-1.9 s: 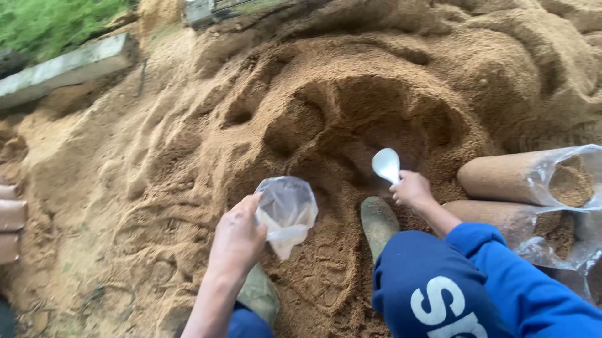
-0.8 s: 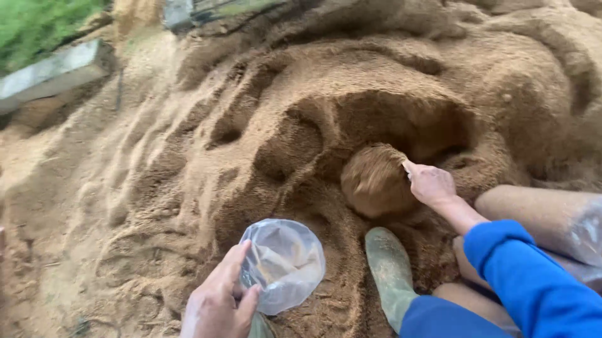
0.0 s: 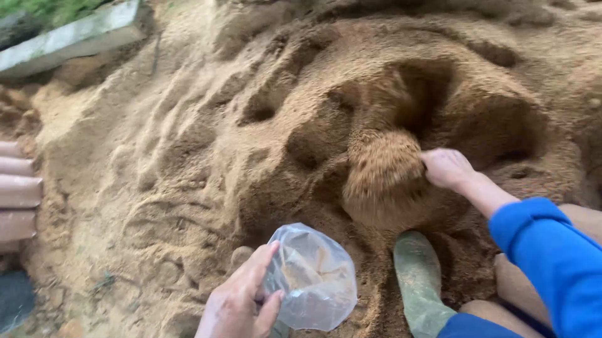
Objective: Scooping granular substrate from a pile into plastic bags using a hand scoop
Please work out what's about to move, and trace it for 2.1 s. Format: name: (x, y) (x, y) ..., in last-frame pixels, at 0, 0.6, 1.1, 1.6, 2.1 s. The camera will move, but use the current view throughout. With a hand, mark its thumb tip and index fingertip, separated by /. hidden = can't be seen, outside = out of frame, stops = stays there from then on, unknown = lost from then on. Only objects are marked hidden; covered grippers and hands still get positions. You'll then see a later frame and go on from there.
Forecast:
white plastic scoop: hidden hidden (330, 146) (291, 150) (249, 155)
clear plastic bag: (311, 277) (292, 283) (287, 289) (259, 289) (242, 303)
left hand: (279, 294)/(275, 244) (260, 303)/(256, 252) (253, 315)/(250, 261) (228, 315)/(221, 261) (211, 329)/(202, 273)
right hand: (434, 170)/(421, 165) (379, 113)/(358, 103) (360, 147)/(345, 147) (333, 148)/(326, 152) (270, 145)/(254, 141)

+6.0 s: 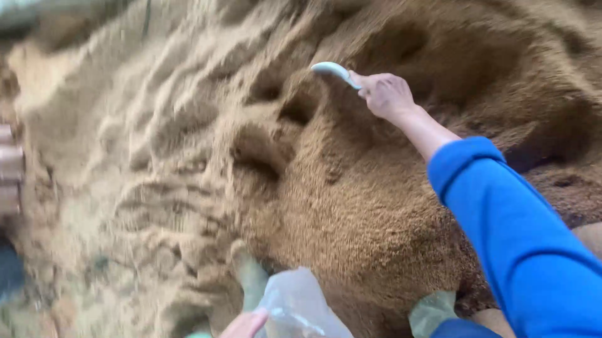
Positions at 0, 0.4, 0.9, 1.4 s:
white plastic scoop: (337, 71) (338, 123) (340, 188) (412, 129)
clear plastic bag: (299, 306) (294, 302) (299, 315) (296, 321)
left hand: outside/(269, 310) (276, 329)/(275, 298) outside/(267, 307) outside/(262, 312)
right hand: (363, 92)/(349, 73) (368, 156)/(366, 162) (389, 188)/(366, 194) (442, 165)/(432, 162)

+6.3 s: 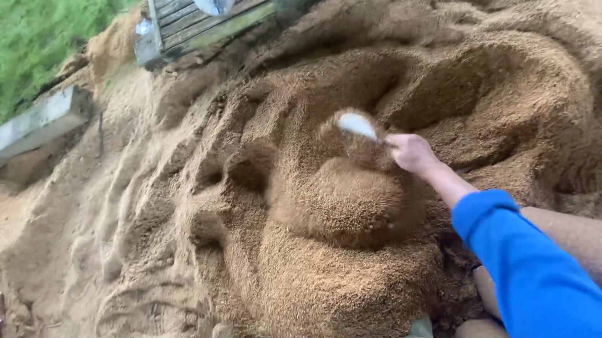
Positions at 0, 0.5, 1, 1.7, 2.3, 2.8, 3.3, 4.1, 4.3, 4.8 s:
white plastic scoop: (359, 126) (336, 190) (307, 267) (306, 337) (347, 314) (355, 300) outside outside outside outside
right hand: (389, 154)/(377, 145) (350, 189)/(345, 191) (350, 261)/(331, 259) (350, 329)/outside (362, 336)/(367, 324) (371, 307)/(369, 296) outside outside outside outside

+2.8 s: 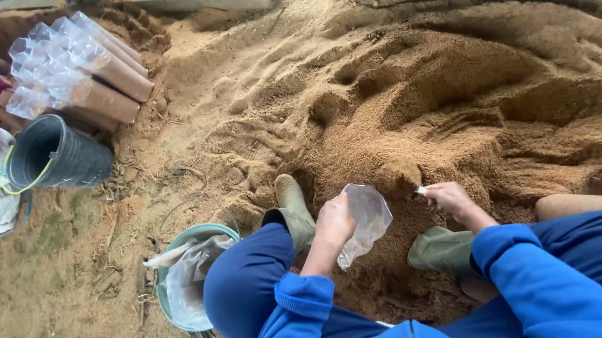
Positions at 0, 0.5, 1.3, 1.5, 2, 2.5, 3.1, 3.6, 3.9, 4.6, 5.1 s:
white plastic scoop: (414, 188) (414, 178) (390, 204) (393, 208) (371, 205) (367, 192) (394, 204) (376, 229) (402, 193) (396, 212) (410, 198)
clear plastic bag: (363, 222) (367, 222) (383, 221) (378, 227) (361, 218) (354, 175) (388, 210) (361, 236) (358, 237) (354, 226) (359, 230)
left hand: (343, 213)/(346, 209) (346, 210)/(348, 208) (369, 206)/(372, 199) (358, 214)/(370, 199) (335, 213)/(343, 208) (336, 190)/(344, 184) (361, 216)/(370, 217) (339, 245)/(342, 245) (330, 239)/(332, 236) (339, 244)/(333, 225) (335, 244)/(338, 223)
right hand: (425, 194)/(424, 191) (433, 191)/(427, 186) (416, 210)/(415, 210) (415, 208)/(411, 201) (401, 202)/(405, 204) (419, 208)/(399, 201) (436, 218)/(427, 219) (407, 238)/(405, 236) (434, 210)/(432, 211) (397, 217)/(396, 212) (428, 213)/(427, 208)

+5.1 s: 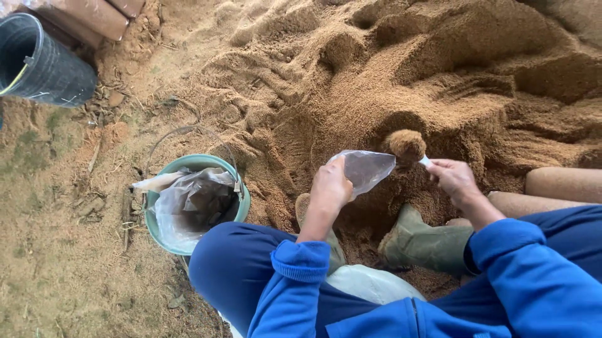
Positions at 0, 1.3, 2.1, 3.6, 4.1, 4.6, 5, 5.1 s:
white plastic scoop: (414, 152) (362, 172) (427, 187) (367, 175) (356, 178) (351, 182) (356, 183) (356, 187)
clear plastic bag: (364, 172) (354, 181) (362, 181) (362, 177) (357, 179) (345, 184) (350, 186) (355, 191)
left hand: (338, 182)/(343, 163) (332, 186)/(333, 169) (327, 179)/(329, 182) (339, 175)/(345, 171) (327, 179)/(334, 172) (319, 184)/(322, 183) (328, 185)/(328, 187) (324, 183)/(326, 183)
right hand: (429, 168)/(428, 163) (384, 189)/(392, 186) (437, 192)/(445, 202) (399, 194)/(395, 192) (385, 195)/(394, 194) (380, 194)/(385, 197) (379, 197)/(385, 196) (380, 197)/(381, 188)

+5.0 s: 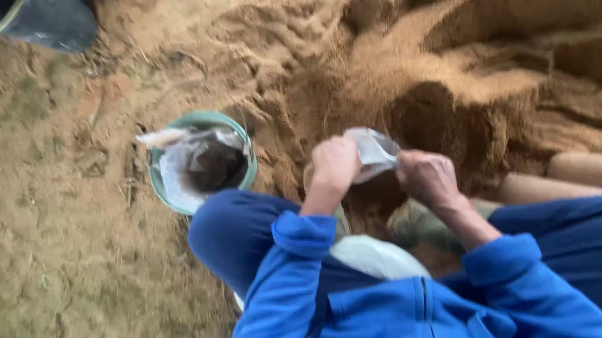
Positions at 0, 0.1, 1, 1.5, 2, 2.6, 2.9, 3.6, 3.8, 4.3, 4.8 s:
white plastic scoop: (376, 152) (377, 156) (418, 172) (422, 148) (448, 119) (402, 148) (400, 155) (414, 157) (407, 159) (482, 135) (481, 169)
clear plastic bag: (371, 155) (374, 160) (382, 152) (386, 149) (390, 149) (393, 155) (396, 165) (384, 167) (389, 170) (385, 160) (384, 165)
left hand: (347, 151)/(346, 154) (343, 149)/(344, 150) (355, 149)/(359, 144) (358, 153)/(366, 135) (362, 151)/(370, 134) (378, 151)/(379, 149) (380, 165)/(385, 163) (365, 179)/(372, 163) (372, 186)/(374, 167) (365, 168)/(371, 158) (363, 170)/(366, 153)
right hand: (400, 168)/(406, 167) (402, 167)/(404, 159) (420, 172)/(421, 176) (434, 159)/(432, 159) (473, 138)/(463, 144) (427, 161)/(425, 165) (420, 168)/(419, 170) (439, 164)/(435, 173) (427, 169)/(425, 172) (513, 168)/(505, 171) (497, 174)/(503, 179)

